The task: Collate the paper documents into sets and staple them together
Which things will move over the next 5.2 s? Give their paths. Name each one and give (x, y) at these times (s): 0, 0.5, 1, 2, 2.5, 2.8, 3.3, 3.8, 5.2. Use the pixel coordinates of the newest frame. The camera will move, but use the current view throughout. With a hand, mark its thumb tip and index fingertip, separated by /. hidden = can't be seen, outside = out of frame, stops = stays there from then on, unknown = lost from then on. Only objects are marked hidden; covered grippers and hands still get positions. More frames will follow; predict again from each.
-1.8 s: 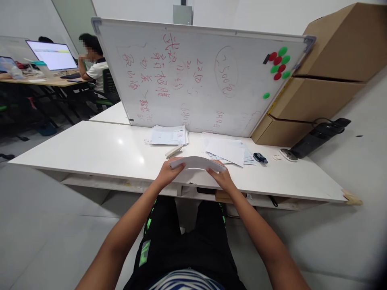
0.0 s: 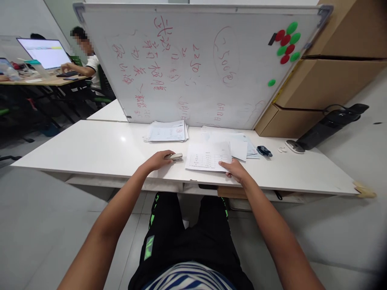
set of printed white sheets: (209, 156) (200, 158) (191, 159) (193, 162) (194, 161) (193, 161) (193, 161) (221, 157) (222, 168)
left hand: (173, 161)/(175, 156) (179, 146)/(174, 139) (178, 147)/(174, 140) (178, 148)/(174, 142) (179, 149)/(176, 142) (180, 150)/(176, 143) (179, 150)/(177, 144) (178, 149)/(177, 146) (175, 146)/(175, 148)
right hand: (218, 163)/(220, 162) (210, 164)/(211, 162) (201, 163)/(203, 162) (204, 165)/(205, 163) (203, 165)/(205, 162) (203, 166)/(205, 163) (203, 166)/(205, 163) (227, 165)/(230, 164) (230, 177)/(232, 174)

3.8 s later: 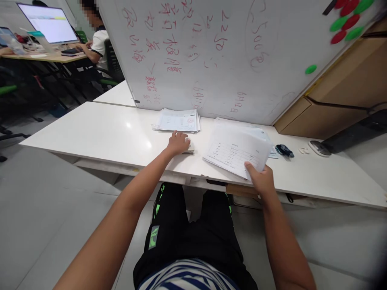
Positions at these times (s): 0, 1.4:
set of printed white sheets: (237, 152) (237, 165)
right hand: (244, 163)/(247, 161) (247, 175)/(249, 173)

